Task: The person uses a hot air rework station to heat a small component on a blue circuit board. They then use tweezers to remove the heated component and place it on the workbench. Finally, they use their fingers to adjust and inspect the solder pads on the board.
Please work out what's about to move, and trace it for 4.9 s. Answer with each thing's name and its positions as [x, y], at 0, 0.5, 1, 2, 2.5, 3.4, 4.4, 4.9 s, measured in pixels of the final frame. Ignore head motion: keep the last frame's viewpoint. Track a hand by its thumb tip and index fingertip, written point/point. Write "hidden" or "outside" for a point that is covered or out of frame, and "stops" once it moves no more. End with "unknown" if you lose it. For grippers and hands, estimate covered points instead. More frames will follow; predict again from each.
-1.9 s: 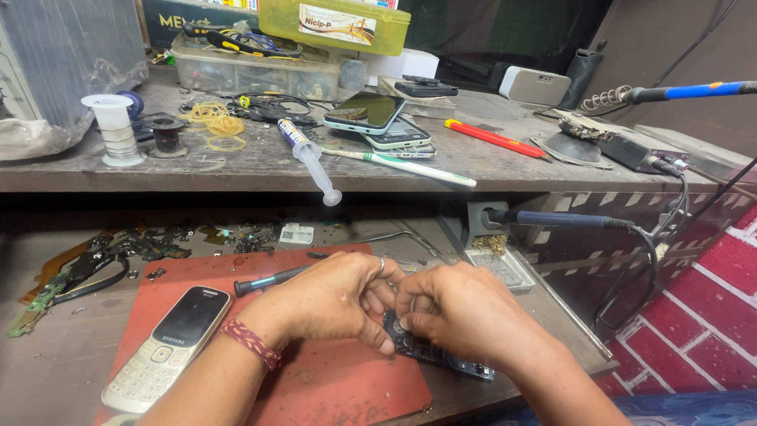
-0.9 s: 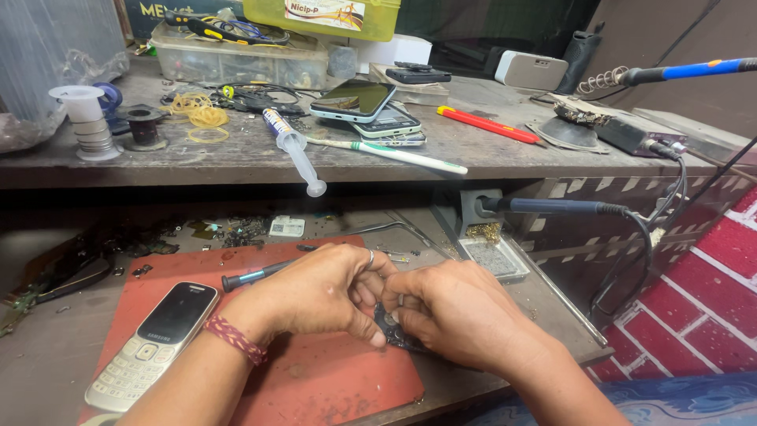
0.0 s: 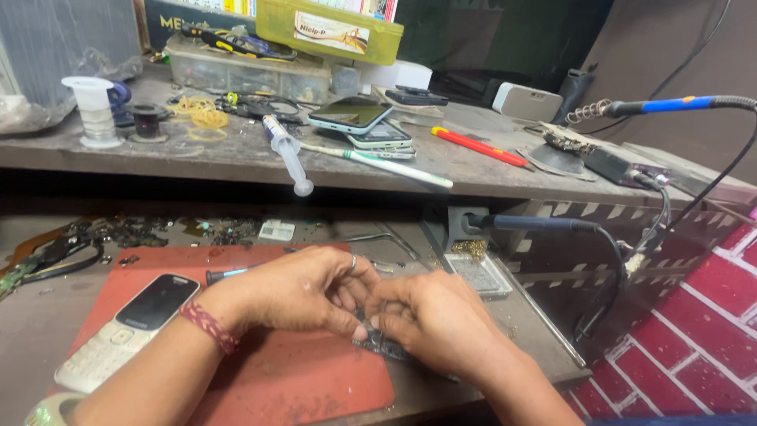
right hand: [380, 325]/[372, 310] [384, 323]/[374, 310] [387, 323]/[384, 318] [390, 328]/[377, 316] [392, 321]/[385, 316] [390, 318]/[382, 309] [398, 330]/[374, 320] [394, 326]/[373, 318]

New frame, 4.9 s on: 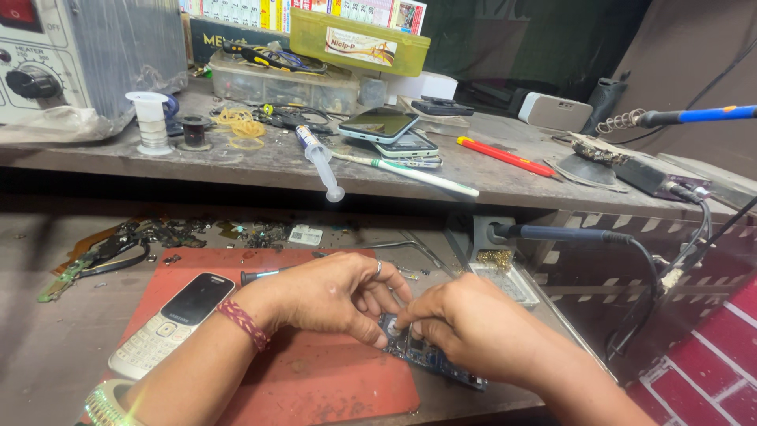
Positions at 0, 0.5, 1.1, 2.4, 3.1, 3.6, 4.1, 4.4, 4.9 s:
blue phone circuit board: [431, 356] [429, 355] [433, 353] [429, 352] [427, 353] [429, 351] [429, 339] [422, 350] [422, 350]
left hand: [378, 350]/[409, 307] [378, 351]/[405, 310] [381, 352]/[407, 308] [376, 356]/[403, 300] [379, 355]/[405, 303] [377, 355]/[401, 299] [376, 335]/[400, 297] [373, 305]/[396, 275] [375, 308]/[394, 279]
right hand: [420, 332]/[399, 323] [413, 330]/[396, 313] [413, 332]/[404, 320] [410, 336]/[397, 323] [405, 334]/[399, 326] [413, 327]/[401, 316] [420, 314]/[412, 303] [420, 311]/[411, 298] [401, 321]/[390, 308]

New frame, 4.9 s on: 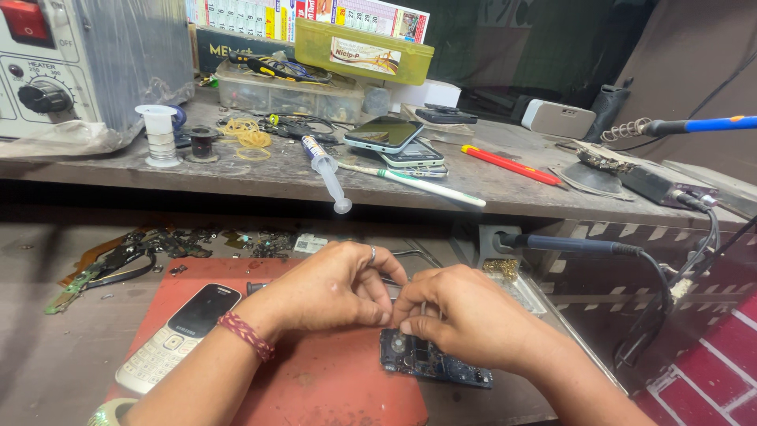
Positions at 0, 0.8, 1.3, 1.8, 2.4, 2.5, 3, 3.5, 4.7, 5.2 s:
left hand: [382, 319]/[401, 289] [376, 314]/[398, 289] [376, 322]/[398, 293] [376, 337]/[400, 298] stops
right hand: [408, 333]/[397, 319] [407, 340]/[403, 331] [406, 346]/[400, 332] [401, 337]/[407, 337] [412, 336]/[415, 328] [417, 339]/[405, 324] [409, 348]/[400, 333] [407, 345]/[405, 334] [413, 341]/[406, 331] [410, 347]/[405, 335]

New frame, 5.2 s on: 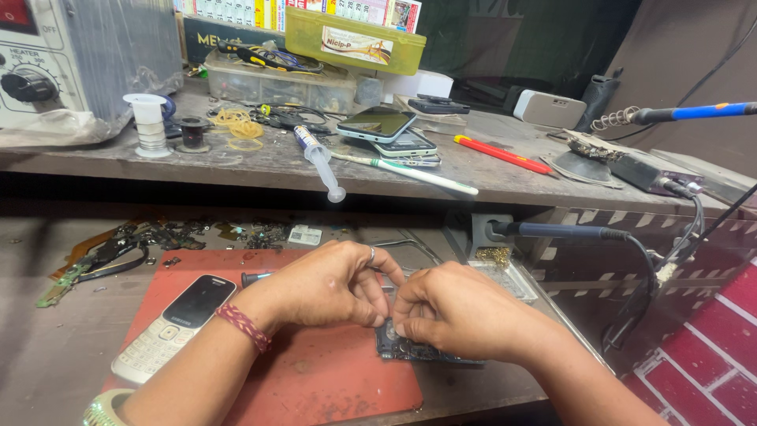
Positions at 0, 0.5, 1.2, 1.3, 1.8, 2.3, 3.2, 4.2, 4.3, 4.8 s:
blue phone circuit board: [427, 351] [427, 351] [427, 351] [427, 351] [427, 351] [427, 351] [427, 351] [427, 351] [427, 351] [437, 331]
right hand: [404, 333]/[399, 321] [405, 336]/[401, 322] [403, 330]/[394, 315] [409, 331]/[404, 318] [407, 326]/[406, 312] [400, 334]/[401, 323] [401, 335]/[394, 323] [410, 328]/[398, 314] [413, 323]/[403, 307] [437, 368]/[415, 318]

